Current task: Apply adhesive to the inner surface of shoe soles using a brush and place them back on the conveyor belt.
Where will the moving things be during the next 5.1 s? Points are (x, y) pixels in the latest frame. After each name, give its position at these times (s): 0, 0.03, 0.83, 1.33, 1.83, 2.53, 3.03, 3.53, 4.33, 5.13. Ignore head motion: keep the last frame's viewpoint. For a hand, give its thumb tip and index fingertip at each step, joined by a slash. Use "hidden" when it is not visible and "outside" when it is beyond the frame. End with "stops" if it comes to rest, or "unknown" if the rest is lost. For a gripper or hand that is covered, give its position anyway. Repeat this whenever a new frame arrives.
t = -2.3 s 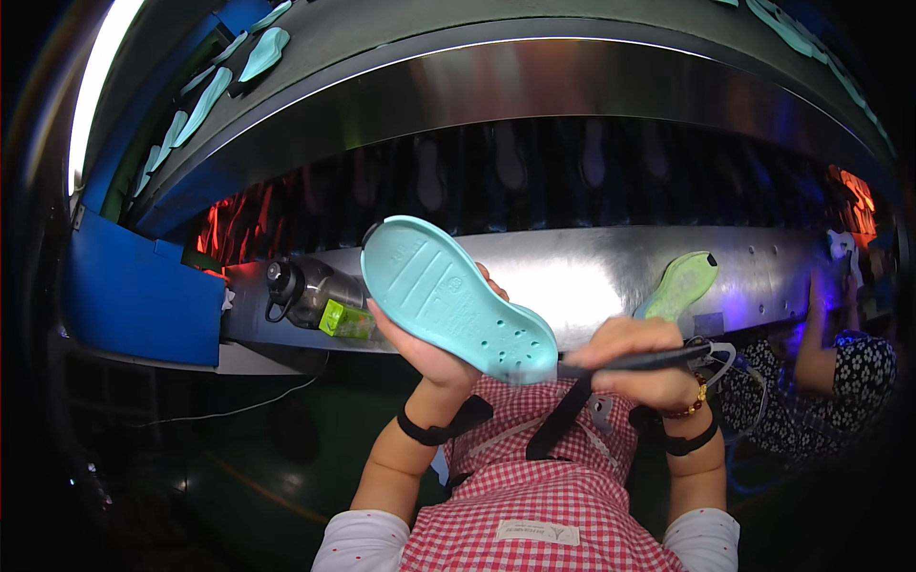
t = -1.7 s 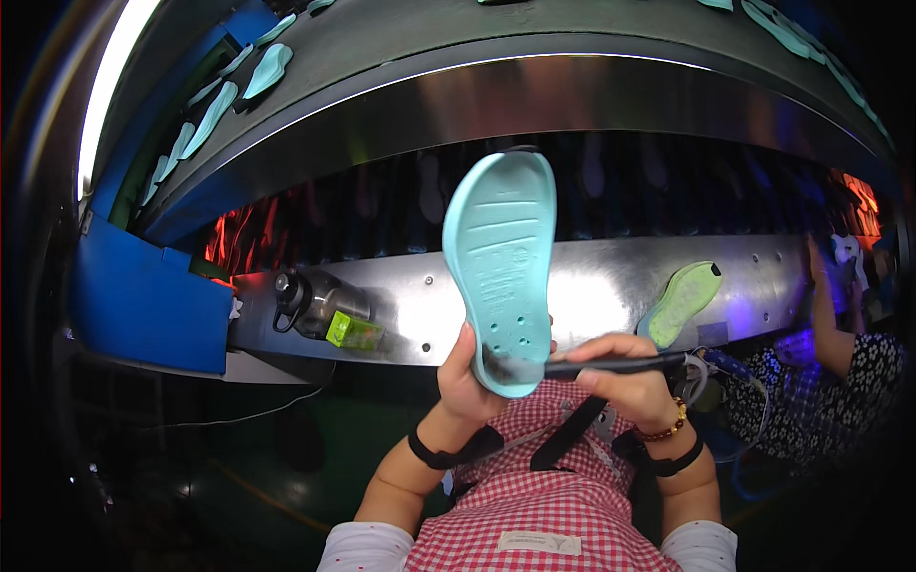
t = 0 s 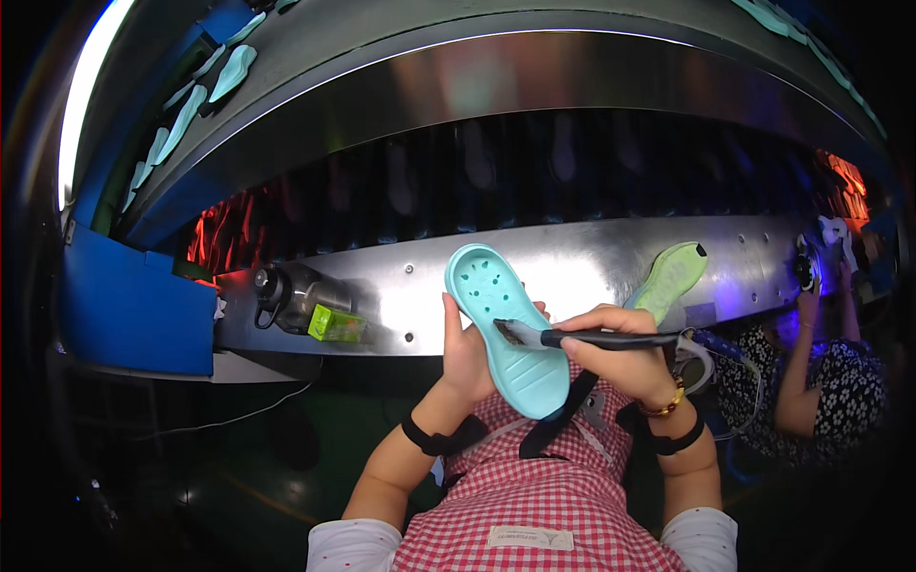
black-handled glue brush: (594, 339) (589, 343) (586, 402) (570, 380) (588, 368) (616, 377) (637, 362) (617, 289) (678, 296) (690, 295)
turquoise shoe sole: (505, 329) (505, 327) (454, 302) (472, 264) (482, 248) (558, 323) (541, 332) (528, 305) (516, 283) (286, 38)
left hand: (441, 293)/(526, 286) (442, 293)/(525, 285) (366, 294)/(464, 254) (414, 303)/(472, 257) (422, 281)/(462, 235) (523, 310)/(553, 304) (522, 325)/(539, 318) (504, 297)/(538, 301) (484, 279)/(505, 263) (410, 2)/(378, 1)
right hand: (566, 358)/(560, 337) (563, 359)/(558, 337) (570, 414)/(555, 393) (565, 387)/(554, 364) (569, 386)/(552, 366) (601, 396)/(579, 381) (630, 378)/(606, 364) (603, 285)/(603, 267) (673, 308)/(675, 282) (683, 293)/(682, 276)

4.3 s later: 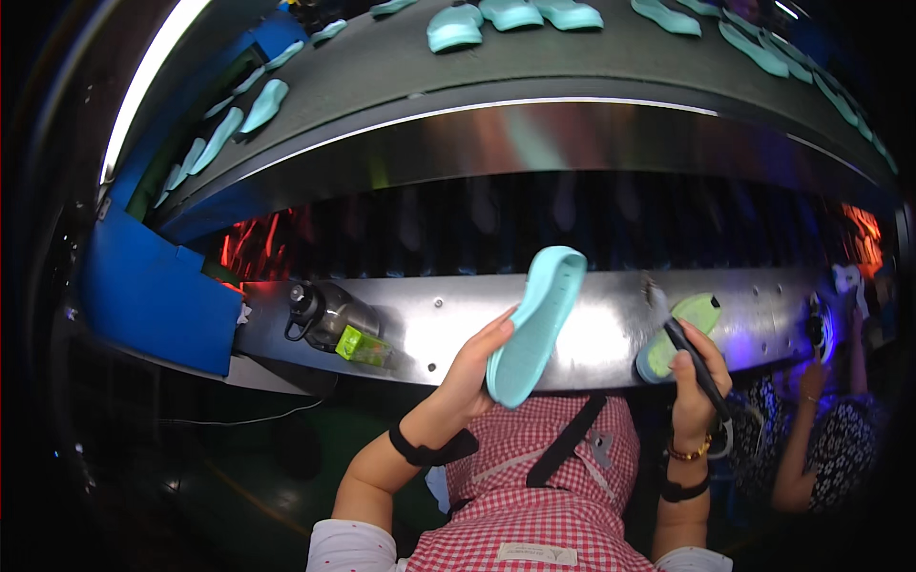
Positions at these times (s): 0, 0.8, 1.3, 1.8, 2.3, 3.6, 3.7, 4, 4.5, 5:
black-handled glue brush: (684, 347) (697, 346) (699, 346) (697, 347) (705, 337) (596, 397) (598, 388) (589, 399) (600, 398) (612, 376)
turquoise shoe sole: (537, 326) (327, 68) stops
turquoise shoe sole: (455, 27) (455, 27) (455, 27) (557, 28) (487, 148) (520, 344) (522, 348) (531, 351) (499, 329) (483, 315)
turquoise shoe sole: (511, 13) (511, 13) (513, 6) (624, 26) (624, 26) (624, 26) (624, 26) hidden hidden hidden
turquoise shoe sole: (568, 13) (568, 13) (566, 9) (673, 44) stops
left hand: (508, 321)/(528, 307) (459, 49)/(427, 41) (512, 34)/(494, 23) (563, 41)/(539, 37) (463, 220)/(482, 191) (469, 320)/(533, 311) (473, 322)/(538, 314) (479, 321)/(551, 313) (431, 324)/(507, 293) (411, 313)/(496, 272)
right hand: (679, 359)/(683, 334) (690, 343)/(692, 327) (692, 342)/(695, 329) (687, 353)/(695, 335) (707, 339)/(706, 325) (582, 401)/(572, 387) (585, 396)/(575, 378) (573, 400)/(562, 381) (583, 409)/(574, 390) (600, 394)/(593, 375)

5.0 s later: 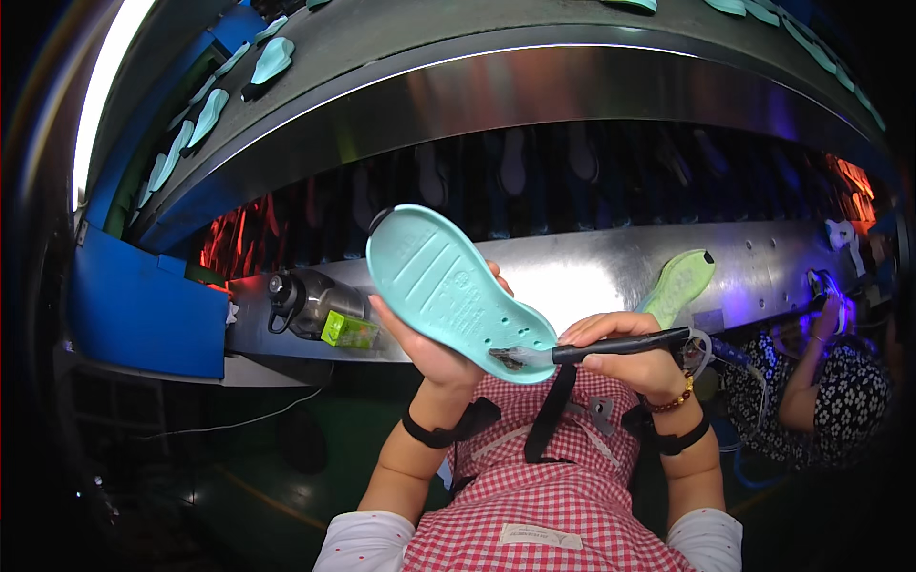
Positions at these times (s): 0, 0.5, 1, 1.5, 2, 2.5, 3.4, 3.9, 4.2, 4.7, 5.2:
black-handled glue brush: (598, 347) (587, 374) (628, 387) (627, 388) (584, 351) (589, 400) (594, 339) (601, 337) (597, 360) (620, 372) (635, 353)
turquoise shoe sole: (455, 295) (542, 279) (558, 345) (517, 344) (514, 329) (492, 315) (506, 252) (517, 247) (516, 232) (576, 325) (559, 318)
left hand: (375, 299)/(460, 245) (476, 308)/(519, 285) (525, 339)/(549, 334) (457, 336)/(505, 329) (446, 301)/(516, 285) (412, 298)/(493, 258) (438, 290)/(502, 248) (448, 280)/(483, 239) (442, 268)/(495, 234) (542, 308)/(565, 305) (531, 307)/(553, 298)
right hand: (588, 369)/(576, 348) (573, 394)/(559, 373) (610, 402)/(587, 390) (615, 406)/(602, 392) (566, 361)/(561, 341) (568, 410)/(556, 389) (592, 354)/(579, 333) (591, 357)/(578, 330) (587, 381)/(573, 357) (614, 391)/(591, 381) (620, 369)/(598, 352)

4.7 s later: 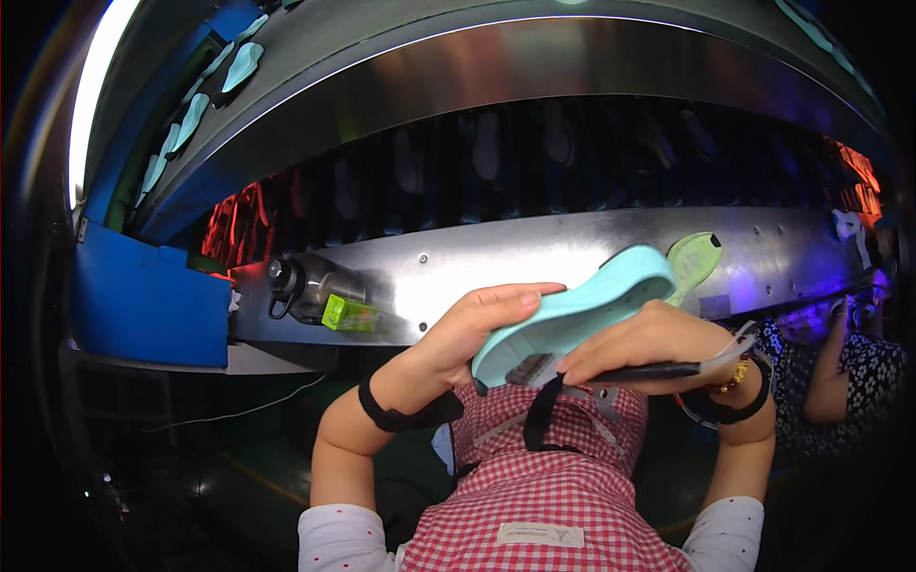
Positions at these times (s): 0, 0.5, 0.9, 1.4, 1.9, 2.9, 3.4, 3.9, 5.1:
black-handled glue brush: (615, 372) (633, 350) (626, 287) (652, 303) (666, 286) (698, 277) (639, 300) (581, 279) (611, 348)
turquoise shoe sole: (572, 317) (556, 308) (548, 285) (312, 30) (296, 33) stops
turquoise shoe sole: hidden hidden outside outside outside (457, 97) (556, 311) (553, 309) (490, 283)
left hand: (536, 300)/(562, 294) (525, 298)/(550, 286) (516, 278)/(541, 263) (266, 65)/(310, 23) outside (422, 200)/(437, 138) (496, 280)/(576, 283) (496, 284)/(550, 268) (409, 283)/(497, 239)
right hand: (609, 391)/(585, 381) (617, 366)/(595, 348) (607, 283)/(606, 262) (660, 309)/(650, 292) (669, 290)/(660, 277) (694, 283)/(696, 264) (638, 306)/(630, 287) (565, 289)/(562, 270) (600, 371)/(587, 349)

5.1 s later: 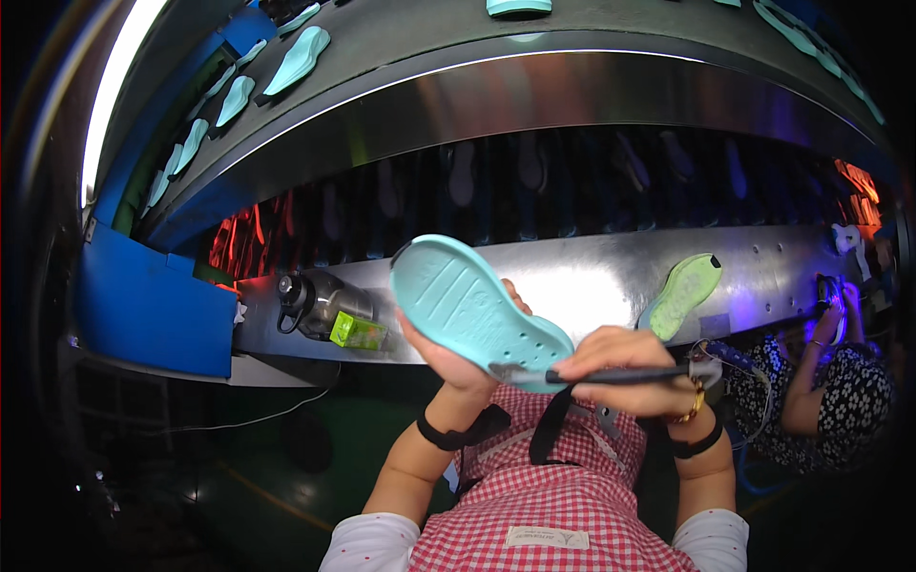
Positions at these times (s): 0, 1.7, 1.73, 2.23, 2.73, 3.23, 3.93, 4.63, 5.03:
black-handled glue brush: (594, 376) (630, 391) (633, 390) (607, 376) (585, 416) (597, 373) (594, 344) (603, 360) (612, 363)
turquoise shoe sole: (477, 312) (550, 352) (547, 352) (508, 333) (496, 325) (492, 318) (499, 269) (521, 256) (571, 285)
left hand: (398, 311)/(482, 269) (512, 338)/(548, 335) (506, 338)/(544, 336) (436, 292)/(523, 283) (422, 307)/(499, 283) (406, 307)/(493, 268) (437, 311)/(504, 263) (451, 289)/(501, 253) (511, 279)/(556, 274)
right hand: (584, 399)/(569, 378) (630, 404)/(612, 396) (633, 405)/(616, 398) (601, 388)/(591, 365) (579, 422)/(571, 406) (585, 389)/(577, 367) (603, 353)/(587, 335) (595, 379)/(579, 356) (608, 381)/(590, 359)

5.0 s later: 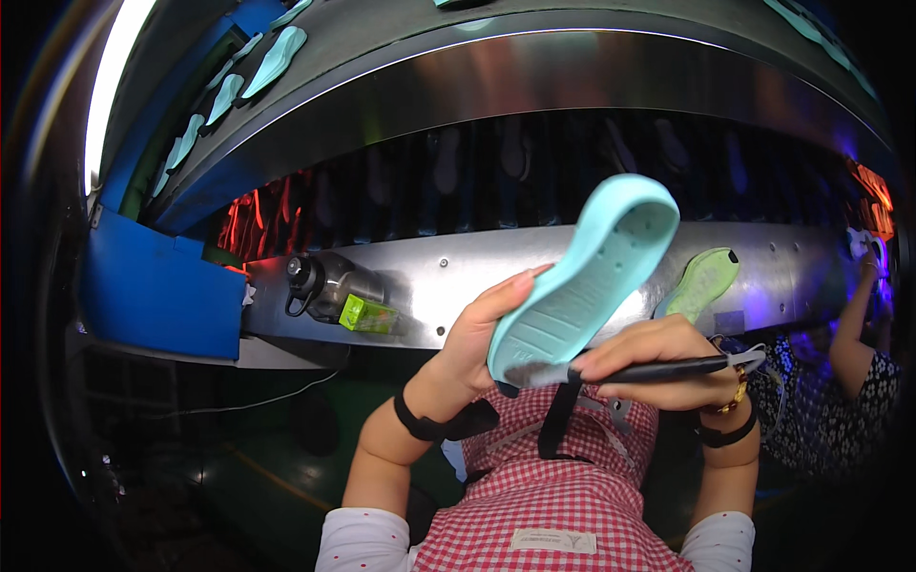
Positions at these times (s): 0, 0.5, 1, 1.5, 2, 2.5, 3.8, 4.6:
black-handled glue brush: (623, 372) (645, 375) (663, 293) (696, 317) (689, 305) (688, 303) (714, 287) (612, 287)
turquoise shoe sole: (584, 283) (580, 346) (574, 304) (488, 168) (341, 18) stops
turquoise shoe sole: outside outside outside outside outside outside outside (559, 321)
left hand: (520, 274)/(569, 269) (559, 328)/(580, 325) (536, 295)/(571, 284) (399, 173)/(476, 150) outside (474, 8)/outside outside (505, 287)/(573, 282)
right hand: (617, 391)/(600, 367) (639, 395)/(617, 381) (656, 300)/(645, 282) (710, 333)/(697, 311) (694, 308)/(684, 294) (693, 305)/(683, 295) (710, 294)/(711, 276) (606, 293)/(601, 277)

